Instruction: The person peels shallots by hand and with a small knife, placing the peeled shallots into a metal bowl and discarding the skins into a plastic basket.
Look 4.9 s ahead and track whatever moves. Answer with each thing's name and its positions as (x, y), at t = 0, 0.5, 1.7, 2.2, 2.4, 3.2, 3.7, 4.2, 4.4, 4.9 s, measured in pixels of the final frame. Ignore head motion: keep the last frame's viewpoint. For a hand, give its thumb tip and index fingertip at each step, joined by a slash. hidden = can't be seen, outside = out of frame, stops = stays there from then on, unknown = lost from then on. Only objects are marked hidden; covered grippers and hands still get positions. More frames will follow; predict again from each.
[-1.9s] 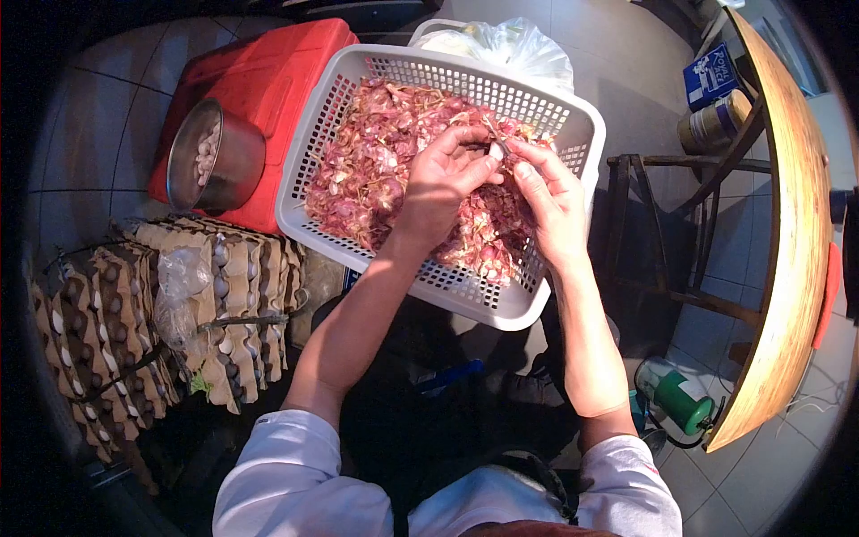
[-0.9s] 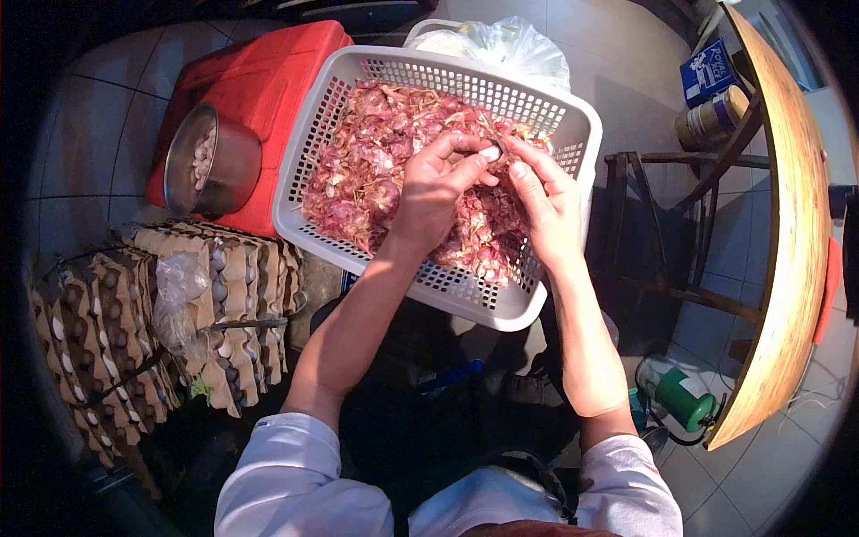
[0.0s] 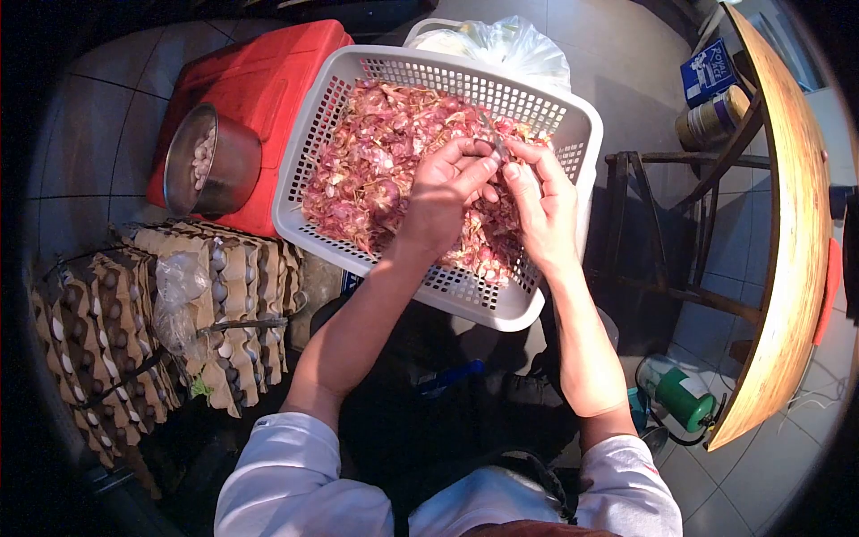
small paring knife: (501, 148) (518, 145) (506, 146) (495, 145) (509, 145) (499, 157) (513, 149) (539, 148) (549, 148) (574, 148)
small pale shallot: (494, 156) (489, 151) (486, 146) (489, 149) (491, 148) (490, 152) (503, 163) (443, 150) hidden hidden
left hand: (489, 161)/(493, 149) (482, 156)/(489, 144) (479, 152)/(480, 137) (482, 154)/(480, 142) (482, 152)/(482, 140) (475, 156)/(483, 141) (487, 165)/(498, 152) (445, 156)/(453, 141) (246, 134)/(247, 121) (439, 228)/(435, 212)
right hand: (508, 169)/(510, 147) (525, 158)/(522, 136) (510, 165)/(511, 133) (507, 169)/(506, 138) (518, 163)/(507, 140) (505, 173)/(504, 147) (524, 161)/(516, 154) (549, 153)/(546, 132) (559, 163)/(560, 136) (581, 169)/(592, 143)

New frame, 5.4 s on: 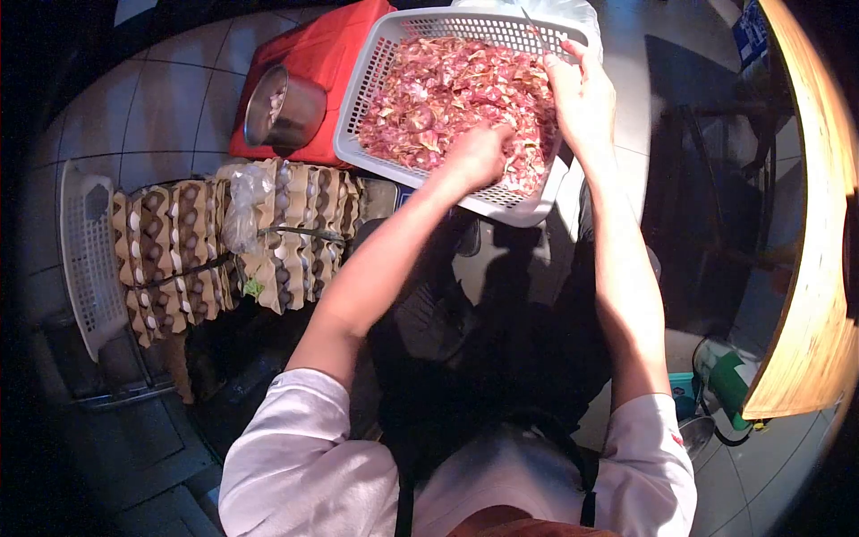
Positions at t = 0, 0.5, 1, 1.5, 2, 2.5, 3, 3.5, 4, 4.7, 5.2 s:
small paring knife: (542, 44) (539, 44) (527, 42) (517, 39) (507, 37) (498, 42) (485, 48) (483, 47) (475, 52) (465, 58) (474, 52)
left hand: (503, 153)/(504, 137) (479, 83)/(481, 75) (478, 85)/(481, 73) (469, 78)/(474, 69) (461, 74)/(474, 76) (462, 59)/(475, 46) (462, 59)/(480, 48) (485, 90)/(495, 79) (460, 62)/(463, 49) (457, 65)/(460, 56) (467, 70)/(463, 57)
right hand: (549, 62)/(566, 48) (546, 59)/(563, 41) (514, 45)/(528, 32) (514, 49)/(522, 35) (510, 50)/(516, 36) (498, 53)/(503, 42) (489, 59)/(488, 49) (491, 53)/(487, 51) (478, 58)/(479, 48) (472, 71)/(480, 60) (477, 60)/(480, 59)

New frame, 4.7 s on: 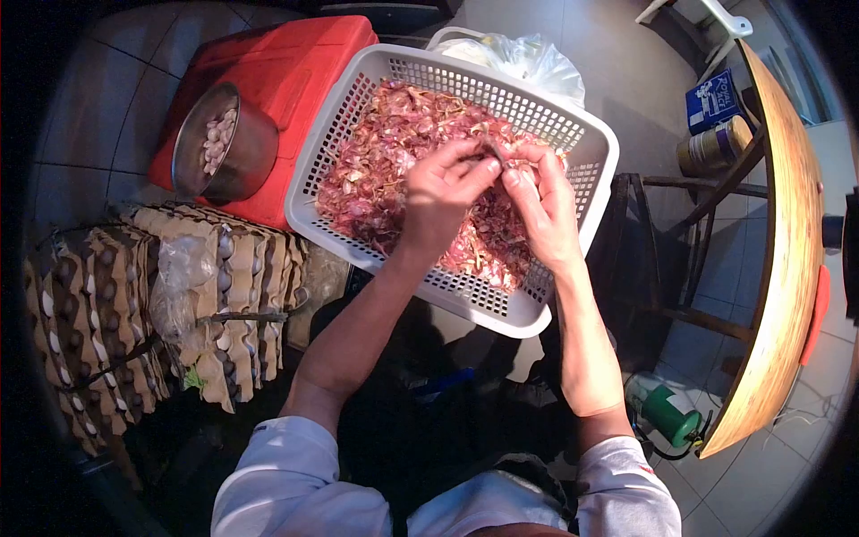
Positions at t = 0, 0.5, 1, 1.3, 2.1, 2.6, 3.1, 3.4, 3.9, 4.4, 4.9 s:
small paring knife: (499, 153) (516, 152) (518, 149) (518, 149) (538, 150) (498, 161) (517, 154) (501, 160) (506, 159) (499, 164) (517, 160)
left hand: (492, 163)/(492, 148) (505, 173)/(502, 155) (495, 164)/(503, 145) (488, 162)/(503, 148) (481, 157)/(501, 145) (476, 159)/(497, 150) (483, 155)/(503, 146) stops
right hand: (508, 174)/(514, 159) (521, 166)/(519, 161) (534, 161)/(525, 164) (532, 161)/(521, 163) (533, 162)/(535, 139) (510, 180)/(512, 149) (525, 172)/(518, 150) (515, 179)/(515, 156) (514, 180)/(513, 159) (512, 184)/(511, 163) (526, 176)/(519, 164)

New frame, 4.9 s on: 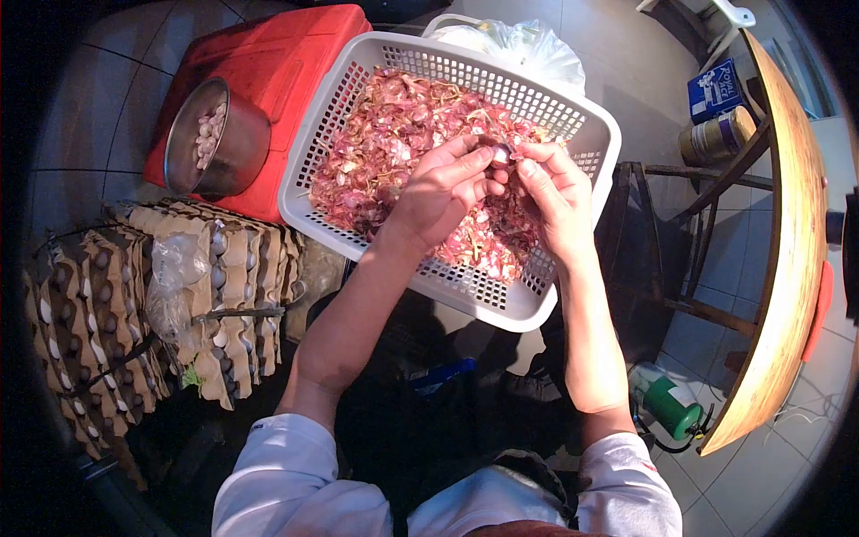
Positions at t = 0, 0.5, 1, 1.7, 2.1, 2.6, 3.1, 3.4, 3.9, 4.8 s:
left hand: (480, 148)/(499, 142) (485, 151)/(500, 142) (503, 166)/(508, 149) (493, 164)/(491, 140) (493, 160)/(500, 144) (499, 168)/(501, 142) (491, 164)/(494, 137) (482, 151)/(487, 133) (478, 149)/(487, 133) (486, 157)/(496, 144)
right hand: (524, 164)/(516, 152) (524, 162)/(517, 152) (530, 160)/(523, 146) (528, 158)/(526, 133) (517, 168)/(513, 152) (524, 161)/(519, 151) (515, 172)/(511, 142) (527, 158)/(531, 130) (510, 172)/(508, 140) (516, 167)/(512, 147)

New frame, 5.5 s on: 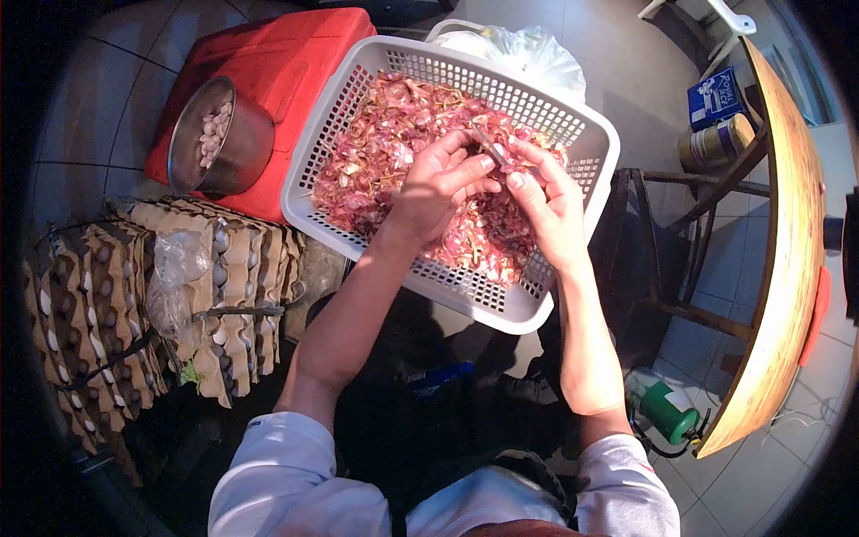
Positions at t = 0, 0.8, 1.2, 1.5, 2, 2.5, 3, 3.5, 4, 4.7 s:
small paring knife: (498, 156) (513, 152) (497, 157) (497, 156) (513, 152) (516, 147) (500, 155) stops
left hand: (485, 158)/(494, 137) (487, 162)/(502, 149) (483, 155)/(492, 146) (486, 156)/(493, 145) (488, 165)/(499, 149) (486, 153)/(500, 149) (469, 149)/(485, 141) stops

